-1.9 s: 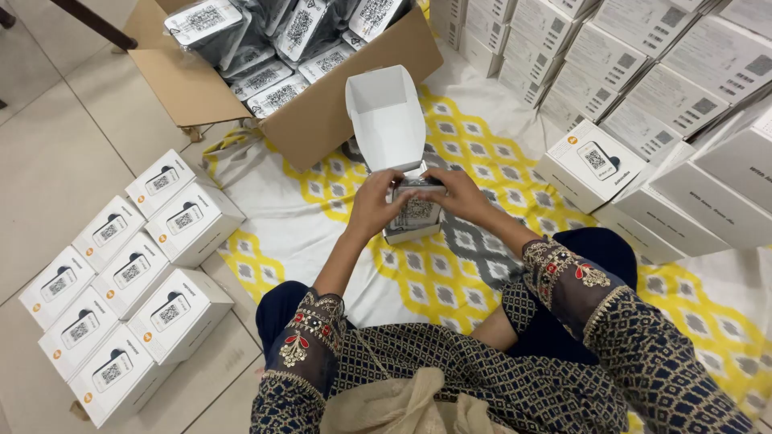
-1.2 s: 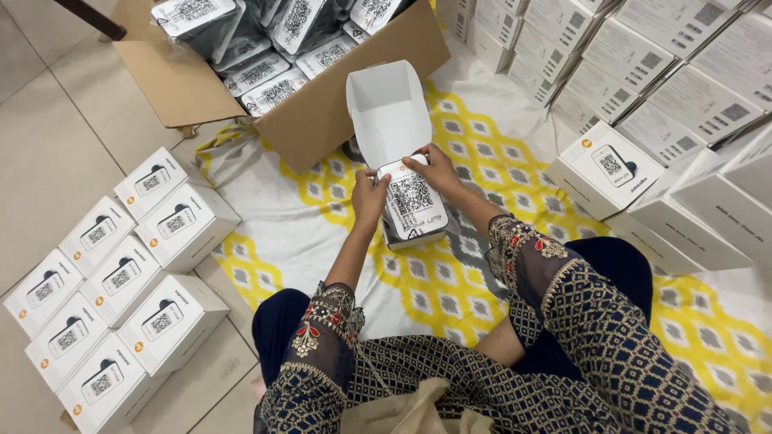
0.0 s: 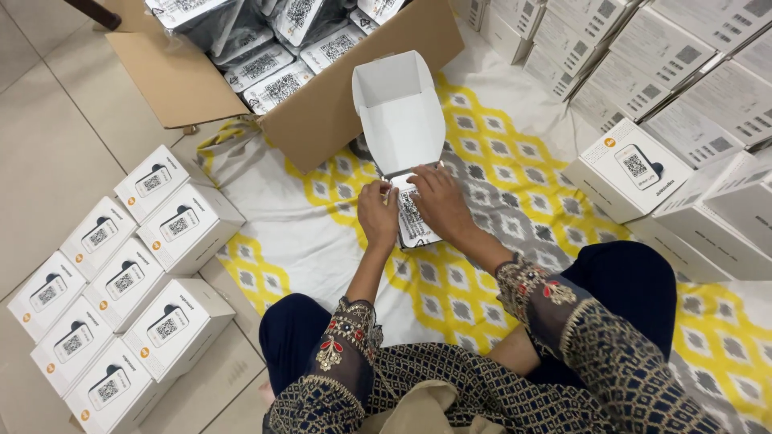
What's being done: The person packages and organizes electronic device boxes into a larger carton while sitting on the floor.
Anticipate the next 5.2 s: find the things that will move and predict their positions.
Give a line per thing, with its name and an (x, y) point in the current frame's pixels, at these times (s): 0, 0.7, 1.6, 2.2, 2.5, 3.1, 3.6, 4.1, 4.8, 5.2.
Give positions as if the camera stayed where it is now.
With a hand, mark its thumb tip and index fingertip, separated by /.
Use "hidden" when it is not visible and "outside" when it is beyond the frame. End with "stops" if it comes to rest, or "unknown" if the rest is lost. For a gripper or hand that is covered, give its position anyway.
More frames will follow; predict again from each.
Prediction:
plastic-wrapped QR code device: (414, 210) (429, 242) (444, 237) (446, 237) (446, 230) (447, 245) stops
left hand: (396, 189)/(388, 187) (387, 214)/(389, 199) (401, 211)/(399, 199) (401, 215)/(393, 203) (405, 216)/(396, 207) (343, 166)/(362, 171) (360, 178)/(385, 178) (380, 172)/(389, 171) (385, 179)/(396, 173) (385, 179)/(399, 172)
right hand: (412, 197)/(411, 180) (455, 228)/(445, 216) (458, 226)/(446, 211) (452, 238)/(440, 212) (450, 225)/(436, 209) (453, 142)/(440, 150) (460, 149)/(438, 160) (450, 161)/(442, 160) (448, 164)/(437, 160) (451, 161)/(433, 163)

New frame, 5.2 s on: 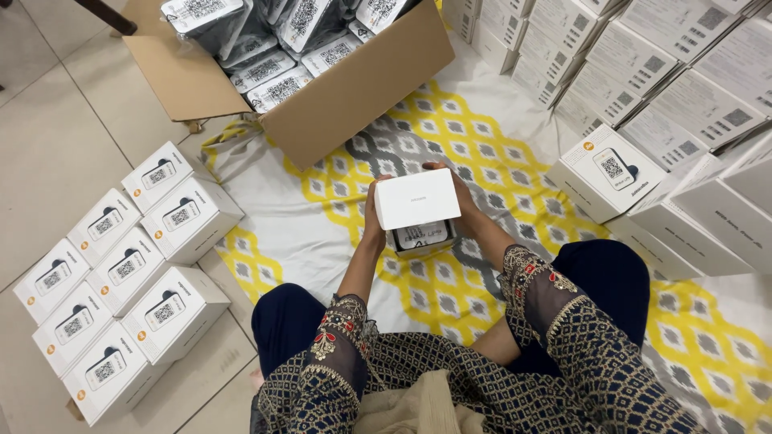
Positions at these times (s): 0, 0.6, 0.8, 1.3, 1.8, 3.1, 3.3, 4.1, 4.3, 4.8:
white product box with hinged lid: (417, 212) (420, 214) (420, 211) (422, 219) (422, 224) (421, 223) (426, 227) (422, 216) stops
left hand: (378, 183)/(392, 177) (381, 178)/(391, 181) (380, 173)/(397, 179) (389, 188)/(389, 177) (389, 195)/(384, 177) (384, 218)/(361, 210) (401, 235)/(395, 233) (400, 193)/(384, 184) (392, 188)/(379, 180) (387, 197)/(376, 188)
right hand: (439, 165)/(423, 167) (438, 164)/(422, 171) (438, 163)/(420, 169) (436, 181)/(427, 172) (436, 188)/(427, 171) (443, 196)/(453, 186) (447, 220)/(454, 220) (435, 195)/(442, 173) (437, 192)/(450, 162) (446, 202)/(451, 170)

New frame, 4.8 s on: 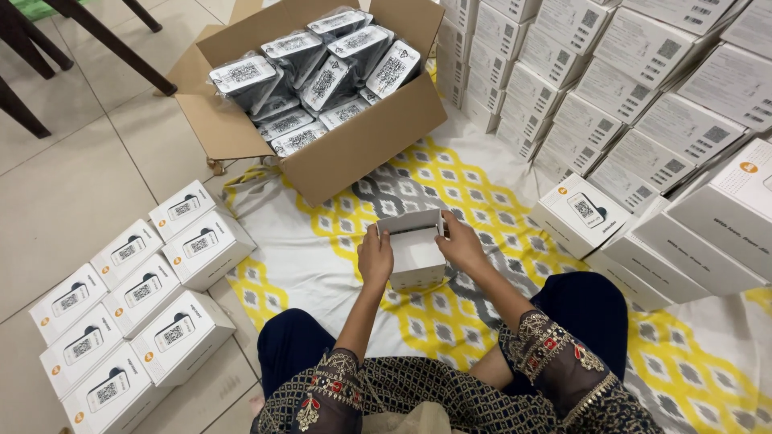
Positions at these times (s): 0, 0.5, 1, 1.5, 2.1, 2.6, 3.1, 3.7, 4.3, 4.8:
white product box with hinged lid: (413, 248) (417, 251) (414, 259) (417, 250) (410, 256) (313, 250) (203, 300) (215, 299) (235, 295) (235, 295)
left hand: (385, 232)/(375, 224) (391, 239)/(382, 230) (388, 263)/(386, 231) (394, 233)/(393, 233) (376, 233)/(395, 239) (318, 259)/(336, 249) (214, 301)/(162, 303) (221, 305)/(197, 297) (325, 246)/(312, 231) (492, 208)/(483, 197)
right hand: (437, 238)/(441, 210) (442, 243)/(443, 214) (432, 266)/(428, 231) (425, 233)/(433, 222) (432, 234)/(439, 236) (342, 234)/(366, 213) (249, 284)/(274, 255) (251, 302)/(262, 267) (335, 264)/(339, 239) (505, 209)/(526, 193)

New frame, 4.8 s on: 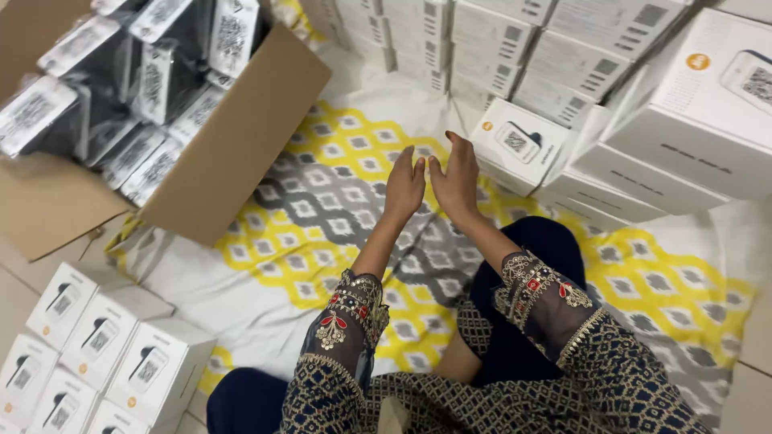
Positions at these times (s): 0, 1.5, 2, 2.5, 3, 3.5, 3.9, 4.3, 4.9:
white product box with hinged lid: (516, 147) (407, 233) (370, 251) (357, 254) (354, 241) (347, 256) (321, 258) (319, 261) (331, 262)
left hand: (420, 158)/(410, 146) (373, 205)/(374, 195) (347, 242)/(342, 233) (347, 233)/(335, 221) (368, 261)/(329, 221) (380, 272)/(327, 220) (340, 268)/(305, 237) (345, 271)/(309, 238) (349, 273)/(312, 236)
right hand: (432, 158)/(450, 133) (371, 281)/(369, 215) (395, 279)/(386, 197) (395, 273)/(377, 204) (396, 264)/(391, 186) (349, 246)/(370, 178) (372, 261)/(335, 210) (356, 247)/(317, 216) (360, 233)/(333, 211)

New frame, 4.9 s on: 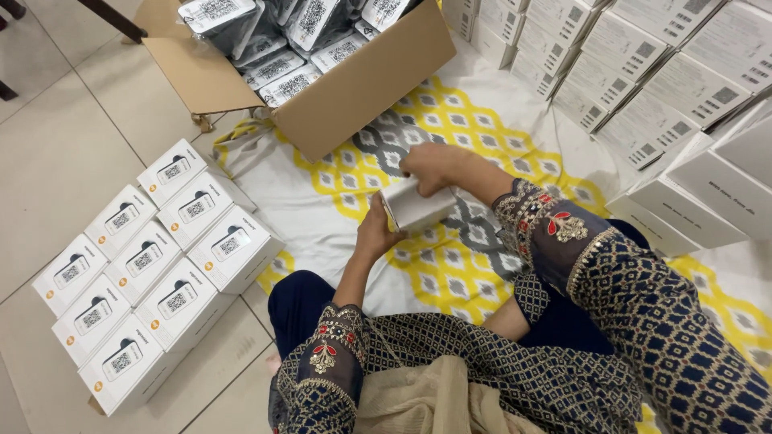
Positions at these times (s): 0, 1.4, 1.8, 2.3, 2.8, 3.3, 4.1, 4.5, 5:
white product box with hinged lid: (417, 204) (425, 195) (414, 192) (416, 196) (418, 192) (417, 196) (419, 188) stops
wrapped charger with black cable: hidden (422, 202) (422, 202) (419, 209) (417, 227) (429, 195) (424, 152) (408, 189) (410, 192)
left hand: (407, 234)/(383, 190) (408, 227)/(393, 202) (403, 228)/(399, 175) (398, 216)/(398, 176) (400, 213)/(408, 179) (402, 217)/(410, 172) (404, 221)/(411, 202) stops
right hand: (435, 195)/(414, 170) (441, 113)/(438, 110) (434, 138)/(429, 124) (429, 197)/(415, 186) (421, 223)/(416, 223) (440, 203)/(432, 186) (426, 165)/(430, 151) (423, 201)/(414, 184) (420, 181)/(408, 177)

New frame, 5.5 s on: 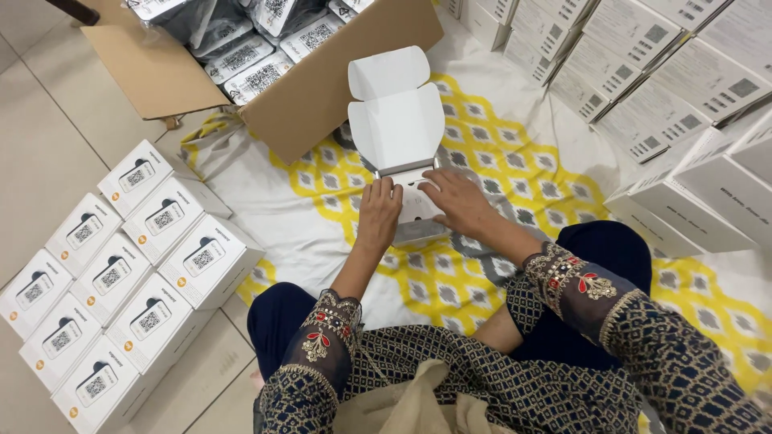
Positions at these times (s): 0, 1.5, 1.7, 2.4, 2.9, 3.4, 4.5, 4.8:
plastic-wrapped QR code device: outside outside outside outside outside outside (406, 137) (417, 176)
left hand: (393, 204)/(396, 192) (390, 205)/(385, 179) (392, 208)/(384, 181) (406, 211)/(389, 175) (380, 103)/(374, 81) outside (391, 100)/(387, 99) (403, 170)/(410, 170)
right hand: (432, 218)/(422, 189) (427, 196)/(422, 185) (429, 192)/(422, 183) (433, 203)/(427, 179) (393, 110)/(387, 90) outside (411, 147)/(403, 148) (432, 183)/(430, 183)

